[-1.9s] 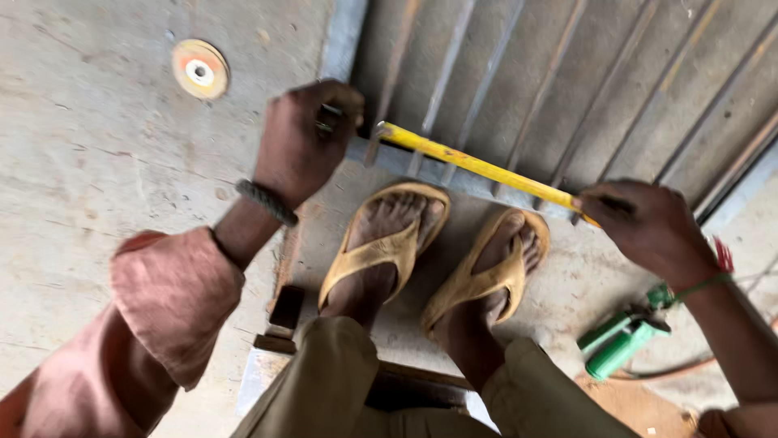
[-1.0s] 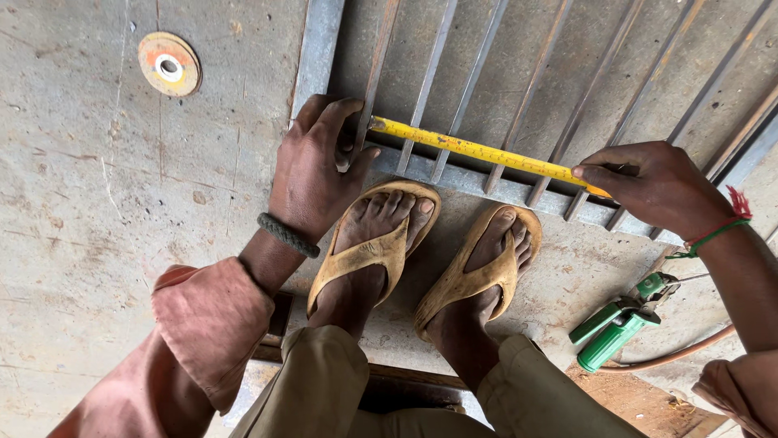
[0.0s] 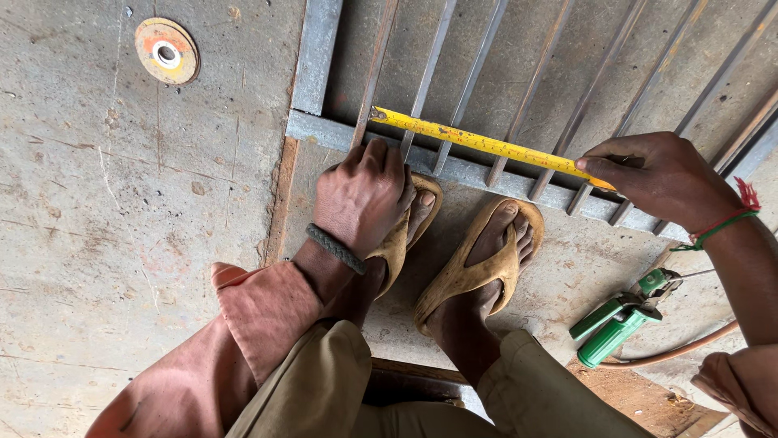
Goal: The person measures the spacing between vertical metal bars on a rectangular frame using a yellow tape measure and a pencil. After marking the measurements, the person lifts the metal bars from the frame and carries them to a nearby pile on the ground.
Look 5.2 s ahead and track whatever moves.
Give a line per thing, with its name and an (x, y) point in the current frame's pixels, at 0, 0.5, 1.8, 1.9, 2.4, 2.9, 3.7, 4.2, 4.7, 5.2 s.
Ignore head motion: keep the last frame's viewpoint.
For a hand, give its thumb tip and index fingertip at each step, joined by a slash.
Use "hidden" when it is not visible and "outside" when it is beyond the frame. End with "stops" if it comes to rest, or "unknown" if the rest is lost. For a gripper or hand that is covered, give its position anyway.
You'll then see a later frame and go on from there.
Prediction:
yellow tape measure: (496, 147) (497, 147) (532, 166) (529, 165) (523, 165) (527, 166) (435, 162) (399, 126) (404, 126) (398, 125)
gray square metal bar: (427, 78) (422, 80) (440, 49) stops
left hand: (401, 166)/(385, 168) (402, 164)/(383, 171) (415, 179)/(409, 178) (417, 183)/(410, 184) (417, 179)/(414, 179) (443, 182)/(419, 172) (352, 152)/(359, 133) (320, 113)/(315, 107) (330, 109)/(324, 100) (322, 107)/(313, 100)
right hand: (586, 170)/(588, 164) (584, 167)/(590, 164) (622, 190)/(622, 186) (619, 189)/(618, 186) (612, 186)/(610, 180) (619, 194)/(617, 190) (466, 183)/(452, 184) (491, 199)/(504, 195) (483, 181)/(503, 196) (477, 179)/(496, 193)

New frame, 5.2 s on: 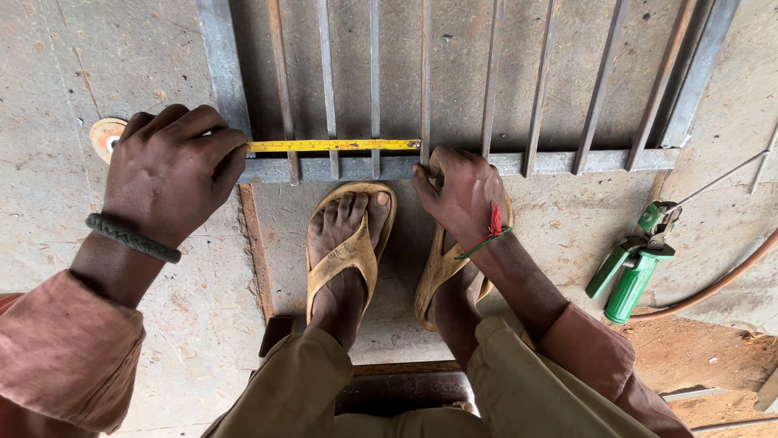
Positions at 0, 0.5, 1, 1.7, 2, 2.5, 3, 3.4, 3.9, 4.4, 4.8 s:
yellow tape measure: (319, 145) (318, 146) (308, 146) (256, 158) (381, 190) (408, 115) (393, 115) (400, 114) stops
rusty square metal bar: (283, 90) (283, 90) (283, 90) (283, 90) (283, 90) (283, 90) (270, 59) (257, 59) (248, 65) (235, 70) (225, 74)
brownish square metal bar: (425, 83) (426, 86) (417, 90) (437, 77) (381, 32) stops
left hand: (243, 151)/(233, 147) (240, 154)/(233, 149) (231, 153)/(222, 149) (266, 157)/(264, 153) (361, 180)/(362, 173) (287, 148)/(306, 159) (337, 179)/(330, 175) (308, 178)/(296, 161) (311, 174)/(294, 155) (314, 174)/(299, 160) (327, 177)/(310, 151)
right hand: (417, 170)/(438, 177) (415, 171)/(436, 178) (406, 172)/(428, 179) (430, 171)/(454, 174) (368, 223)/(374, 155) (519, 122)/(523, 116) (492, 114)/(506, 111) (495, 108)/(511, 108) (501, 106)/(513, 109) (497, 104)/(512, 106) (499, 101)/(510, 102)

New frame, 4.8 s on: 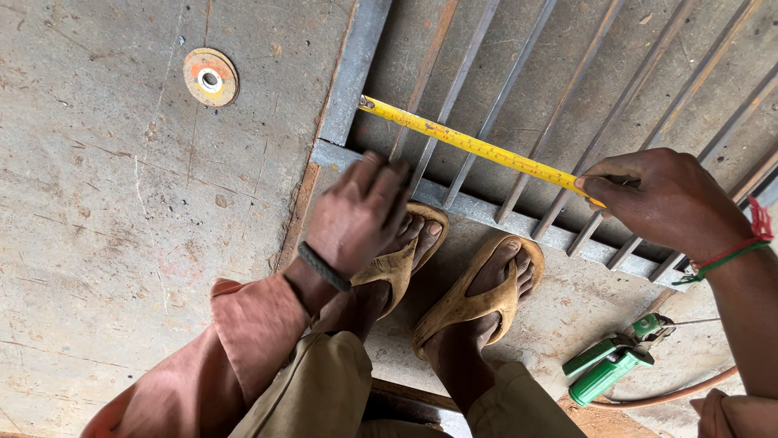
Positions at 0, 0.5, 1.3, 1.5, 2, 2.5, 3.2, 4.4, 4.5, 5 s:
yellow tape measure: (484, 150) (480, 147) (544, 155) (529, 186) (510, 185) (506, 185) (504, 184) (618, 253) (632, 241) (701, 249)
gray square metal bar: (452, 95) (457, 88) (472, 49) (476, 74) (468, 102) (466, 110) (464, 119) (527, 36) stops
left hand: (404, 190)/(399, 160) (420, 202)/(414, 166) (410, 211)/(411, 178) (422, 212)/(423, 180) (420, 211)/(424, 193) (425, 218)/(426, 203) (437, 216)/(429, 202) (569, 246)/(563, 230) (562, 233)/(554, 222) (646, 219)/(628, 223)
right hand: (588, 185)/(590, 187) (588, 179)/(586, 181) (633, 204)/(629, 203) (623, 225)/(622, 219) (603, 216)/(602, 211) (603, 216)/(603, 212) (601, 216)/(600, 211) (614, 267)/(597, 255) (597, 266)/(583, 255) (680, 300)/(700, 297)

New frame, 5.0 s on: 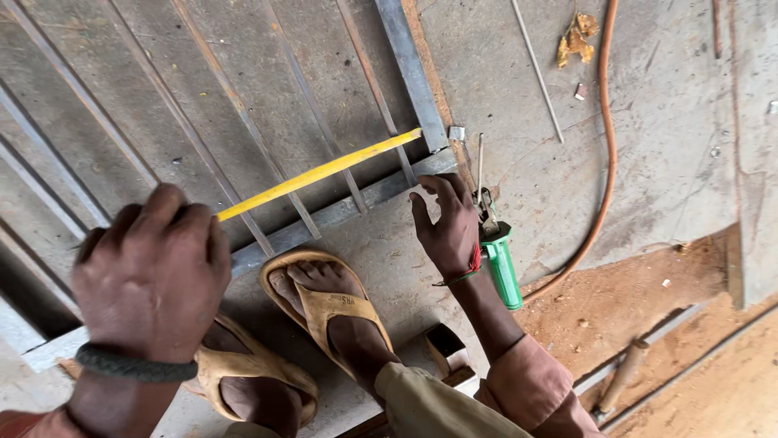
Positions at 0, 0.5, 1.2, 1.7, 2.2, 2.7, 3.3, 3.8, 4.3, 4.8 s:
yellow tape measure: (310, 178) (318, 181) (320, 188) (313, 187) (260, 226) (263, 227) (267, 227) (169, 257) (235, 151) (283, 72)
dark gray square metal bar: (314, 107) (314, 107) (314, 107) (314, 107) (314, 107) (319, 126) (324, 134) (298, 90) outside outside
reddish square metal bar: (376, 92) (369, 72) (342, 39) (328, 33) (290, 113) stops
left hand: (197, 220)/(186, 237) (217, 224)/(208, 238) (220, 231)/(215, 239) (219, 240)/(211, 237) (170, 270)/(166, 270) (178, 269)/(169, 272) (183, 272)/(172, 275) (192, 264)/(133, 207) (289, 36)/outside (306, 15)/(290, 9)
right hand: (414, 194)/(423, 179) (404, 181)/(413, 172) (395, 187)/(406, 177) (397, 182)/(407, 177) (359, 223)/(371, 209) (354, 214)/(367, 209) (361, 209)/(372, 210) (360, 212)/(370, 206) (359, 204)/(369, 201) (361, 205)/(372, 203)

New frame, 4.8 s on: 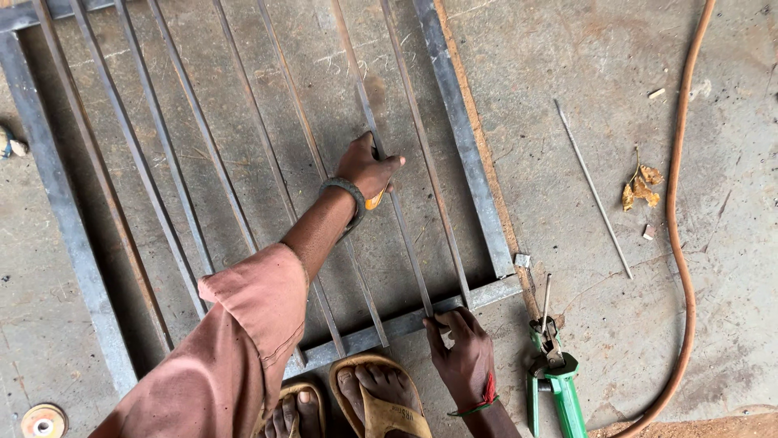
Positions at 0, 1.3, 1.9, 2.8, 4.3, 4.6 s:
yellow tape measure: (376, 197) (424, 182) (426, 187) (432, 360) (416, 304) (413, 302)
dark gray square metal bar: (379, 152) (404, 248) stops
reddish square metal bar: (425, 151) (431, 169) (419, 138) (445, 159) (447, 221) (446, 221)
left hand: (401, 159)/(389, 152) (451, 144)/(421, 139) (451, 145)/(419, 139) (485, 395)/(466, 283) (341, 331)/(334, 340) (339, 333)/(331, 339)
right hand: (427, 319)/(438, 318) (471, 307)/(477, 297) (469, 309)/(478, 302) (437, 366)/(425, 346) (464, 314)/(478, 301) (464, 310)/(478, 303)

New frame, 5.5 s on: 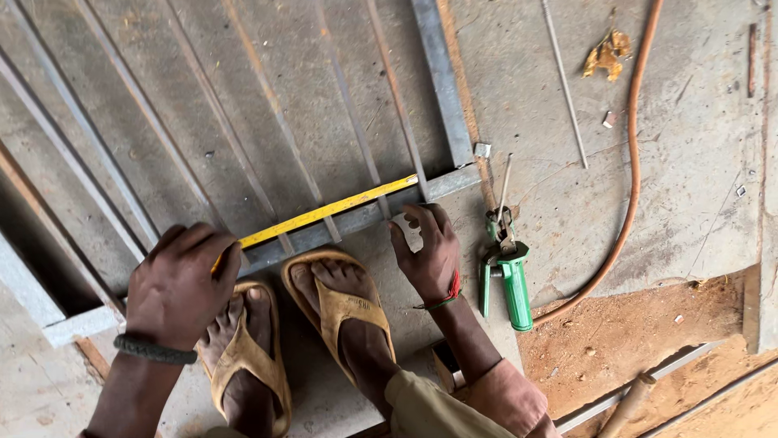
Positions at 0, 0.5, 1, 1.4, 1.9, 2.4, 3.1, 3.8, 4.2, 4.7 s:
yellow tape measure: (316, 215) (303, 224) (265, 238) (264, 239) (264, 238) (176, 194) (283, 106) (291, 102) (286, 155) (300, 261)
rust-streaked square metal bar: (282, 119) (282, 119) (282, 119) (281, 157) (293, 152) (246, 52) (254, 28) (272, 39) (293, 106) (304, 135)
left hand: (234, 250)/(229, 249) (222, 253)/(218, 251) (186, 269)/(180, 263) (184, 269)/(177, 264) (185, 271)/(177, 267) (215, 192)/(185, 148) (285, 49)/(275, 53) (289, 57)/(289, 65) (312, 137)/(265, 62) (262, 291)/(254, 272)
right hand: (391, 225)/(406, 207) (386, 222)/(398, 209) (350, 251)/(360, 240) (329, 242)/(345, 245) (352, 229)/(360, 257) (330, 238)/(349, 240) (335, 233)/(348, 241) (333, 239)/(351, 245) (342, 244)/(347, 242) (373, 245)/(379, 223)

